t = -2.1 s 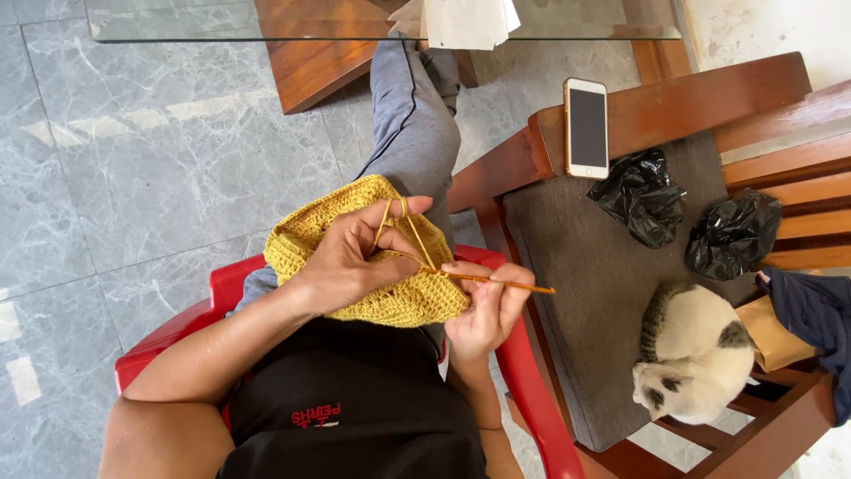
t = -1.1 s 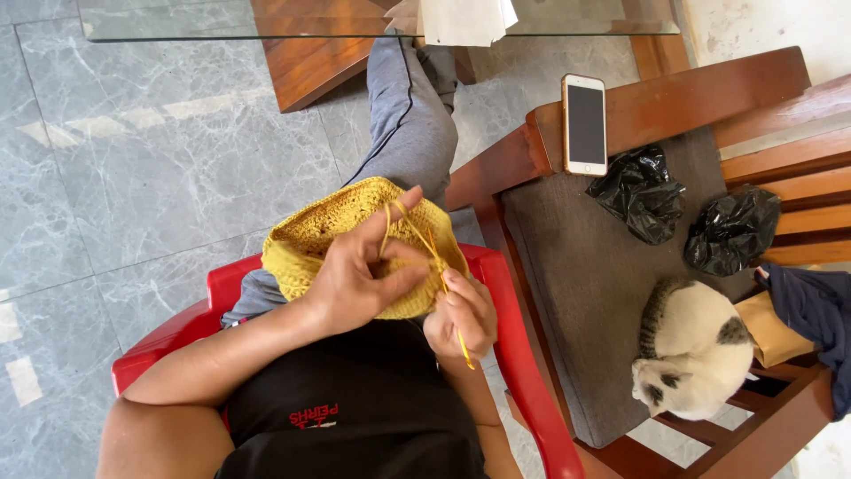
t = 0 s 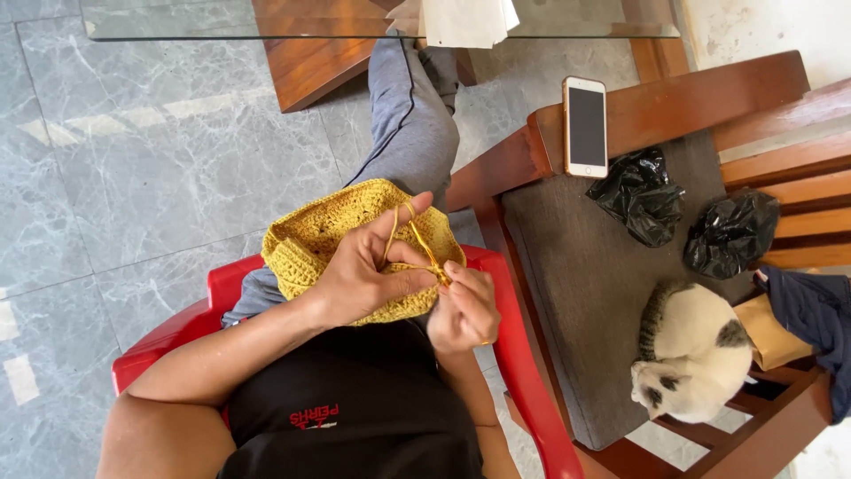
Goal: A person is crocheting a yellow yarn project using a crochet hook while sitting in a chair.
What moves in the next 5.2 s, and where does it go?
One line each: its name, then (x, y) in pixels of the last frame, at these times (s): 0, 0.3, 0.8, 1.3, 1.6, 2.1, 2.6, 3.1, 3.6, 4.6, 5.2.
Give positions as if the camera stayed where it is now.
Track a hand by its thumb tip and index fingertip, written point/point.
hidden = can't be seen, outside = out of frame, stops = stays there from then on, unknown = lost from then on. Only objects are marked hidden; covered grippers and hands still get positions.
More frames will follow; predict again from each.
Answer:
orange crochet hook: (449, 285) (490, 305) (487, 282) (489, 285) (455, 287) (485, 300) (475, 291) (482, 277) (495, 284) (486, 282) (446, 285)
left hand: (431, 289)/(430, 200) (418, 280)/(436, 220) (423, 276)/(441, 255) (425, 324)/(418, 173) (439, 278)/(395, 174) (405, 286)/(426, 192) (432, 293)/(439, 204) (423, 278)/(439, 214) (422, 289)/(432, 208) (417, 281)/(434, 227) (427, 289)/(435, 219)
right hand: (443, 283)/(452, 290) (493, 305)/(500, 308) (501, 282)/(501, 283) (494, 284)/(492, 280) (457, 286)/(465, 291) (496, 307)/(498, 306) (483, 292)/(488, 295) (503, 282)/(500, 276) (511, 290)/(511, 286) (510, 285)/(502, 279) (444, 291)/(450, 298)

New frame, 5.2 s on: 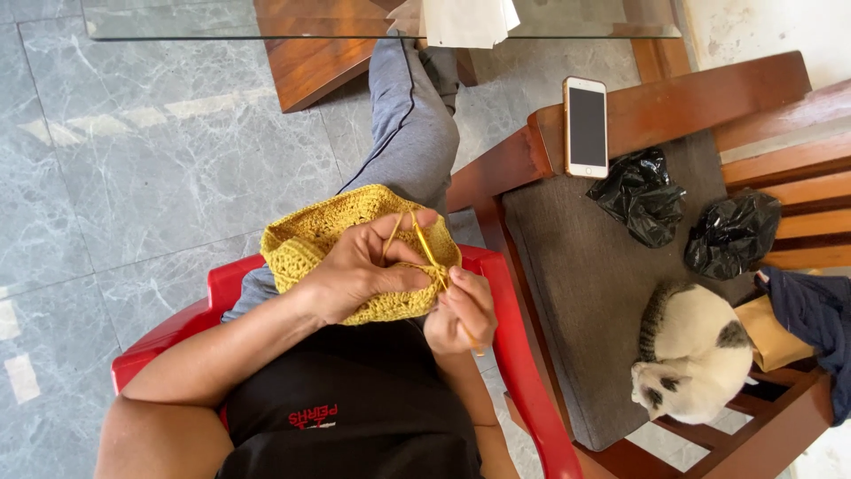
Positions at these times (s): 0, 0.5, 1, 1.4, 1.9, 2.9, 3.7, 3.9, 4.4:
yellow crochet piece with yarn: (359, 251) (362, 250) (372, 259) (363, 253) (359, 252) (356, 254) (351, 256) (353, 254) (386, 271)
orange crochet hook: (447, 285) (475, 289) (488, 276) (470, 292) (463, 295) (481, 291) (481, 299) (485, 290) (493, 285)
left hand: (427, 289)/(436, 219) (433, 291)/(448, 245) (399, 264)/(403, 280) (433, 293)/(420, 178) (442, 296)/(412, 172) (423, 284)/(434, 204) (398, 281)/(433, 228) (428, 294)/(442, 216) (397, 245)/(378, 268)
right hand: (445, 291)/(450, 298) (489, 296)/(490, 290) (503, 277)/(498, 278) (479, 294)/(480, 294) (469, 302)/(475, 304) (497, 300)/(494, 294) (505, 310)/(502, 305) (497, 297)/(492, 292) (509, 288)/(505, 286)

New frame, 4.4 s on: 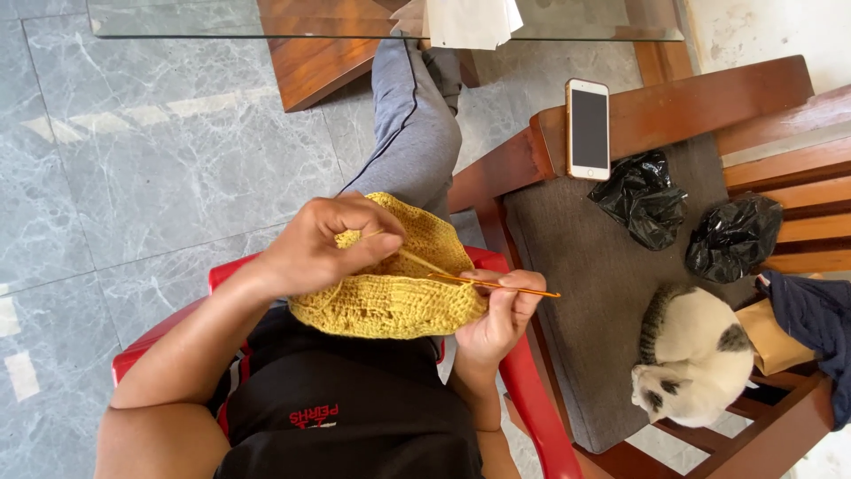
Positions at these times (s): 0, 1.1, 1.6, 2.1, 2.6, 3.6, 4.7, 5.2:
yellow crochet piece with yarn: (388, 271) (360, 258) (363, 263) (362, 260) (361, 261) (361, 262) (358, 257) (354, 262)
orange crochet hook: (495, 286) (468, 281) (477, 272) (475, 311) (494, 303) (480, 295) (458, 288) (480, 308)
left hand: (400, 245)/(381, 268) (429, 290)/(434, 203) (424, 285)/(438, 215) (420, 264)/(432, 208) (415, 270)/(429, 225) (437, 301)/(408, 179) (432, 292)/(434, 200) (409, 293)/(438, 212)
right hand: (511, 289)/(507, 288) (469, 283)/(472, 288) (505, 279)/(495, 269) (486, 313)/(487, 311) (512, 316)/(504, 310) (493, 302)/(492, 298) (472, 295)/(470, 294) (489, 312)/(486, 307)

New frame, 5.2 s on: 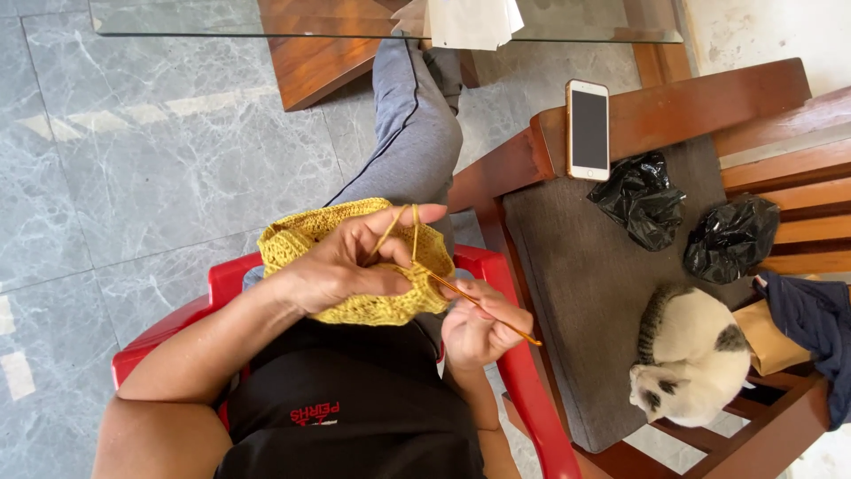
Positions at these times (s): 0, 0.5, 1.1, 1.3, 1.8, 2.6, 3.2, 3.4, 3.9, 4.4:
yellow crochet piece with yarn: (355, 261) (352, 258) (379, 271) (369, 271) (371, 230) stops
orange crochet hook: (480, 307) (479, 291) (485, 278) (486, 279) (490, 296) (472, 267) (480, 280) (462, 304) (469, 308) (458, 290)
left hand: (410, 292)/(439, 212) (418, 288)/(440, 223) (400, 243)/(358, 279) (386, 308)/(434, 186) (444, 389)/(454, 365) (421, 281)/(417, 173) (401, 274)/(417, 182) (400, 261)/(410, 177) (404, 267)/(408, 187) (419, 269)/(410, 187)
right hand: (489, 311)/(486, 306) (500, 297)/(493, 291) (504, 275)/(498, 277) (503, 280)/(496, 278) (480, 307)/(499, 328) (479, 271)/(476, 270) (498, 283)/(491, 281) (466, 298)/(465, 300) (479, 316)/(475, 315) (461, 288)/(465, 291)

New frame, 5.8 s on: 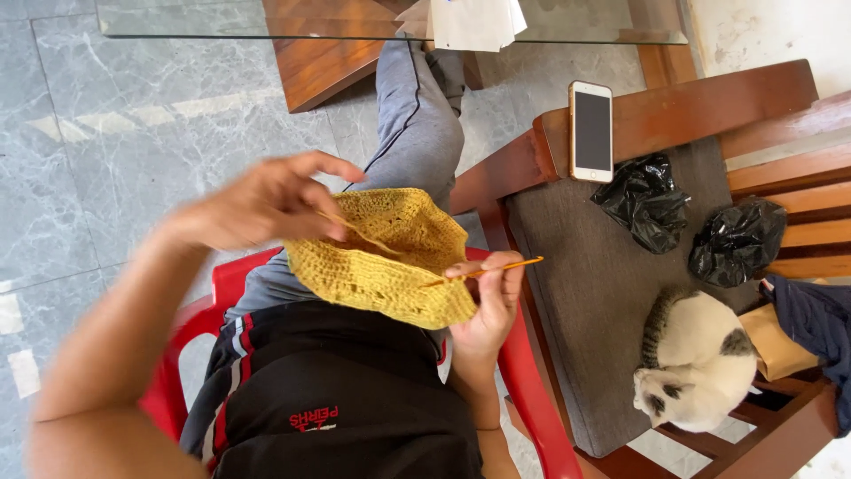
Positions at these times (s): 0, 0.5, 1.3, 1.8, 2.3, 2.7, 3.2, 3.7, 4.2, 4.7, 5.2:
yellow crochet piece with yarn: (380, 257) (409, 268) (413, 261) (403, 275) (402, 279) (400, 292) (389, 271) (383, 273) (380, 273) (374, 276) (372, 271)
orange crochet hook: (484, 270) (522, 281) (529, 271) (506, 276) (498, 280) (494, 286) (502, 268) (485, 295) (464, 296) (496, 310) (504, 293)
right hand: (499, 269)/(492, 267) (537, 279)/(530, 277) (541, 273)/(534, 270) (518, 275)/(513, 272) (510, 275)/(506, 276) (509, 279)/(503, 281) (517, 269)/(511, 265) (478, 297)/(495, 299) (455, 288)/(465, 303) (501, 314)/(507, 314) (513, 295)/(515, 294)

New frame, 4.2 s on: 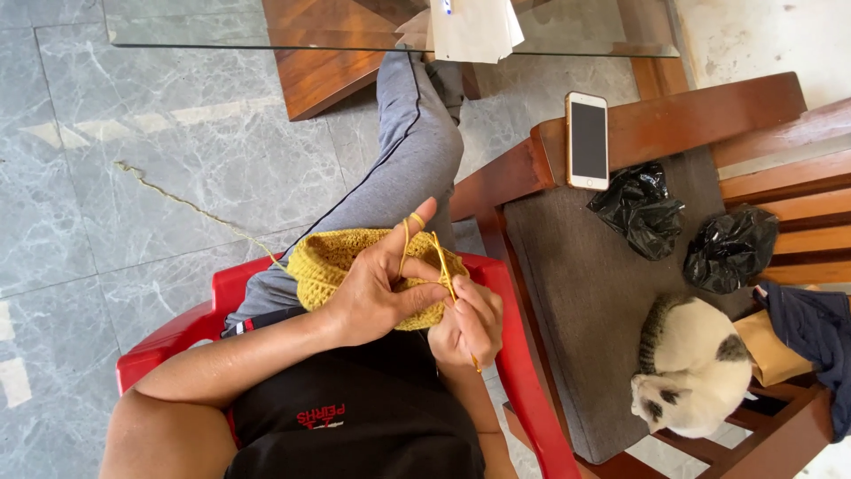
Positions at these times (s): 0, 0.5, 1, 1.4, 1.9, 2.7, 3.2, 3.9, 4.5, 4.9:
yellow crochet piece with yarn: (372, 277) (366, 280) (364, 276) (370, 278) (376, 278) (362, 274) (368, 277) (395, 290) (379, 283) (376, 280)
orange crochet hook: (456, 301) (487, 314) (496, 298) (487, 280) (479, 287) (442, 301) (489, 300) (489, 282) (477, 303) (470, 294)
left hand: (446, 293)/(437, 200) (419, 296)/(442, 214) (428, 295)/(448, 231) (408, 293)/(428, 235) (430, 300)/(443, 234) (430, 285)/(435, 216) (418, 287)/(436, 259) (374, 215)/(366, 270) (444, 294)/(407, 174) (435, 306)/(427, 194)
right hand: (447, 293)/(457, 308) (492, 318)/(498, 318) (505, 300)/(507, 298) (489, 278)/(491, 283) (472, 281)/(474, 283) (435, 292)/(444, 303) (497, 298)/(498, 299) (499, 280)/(498, 280) (476, 304)/(490, 313) (470, 294)/(476, 302)

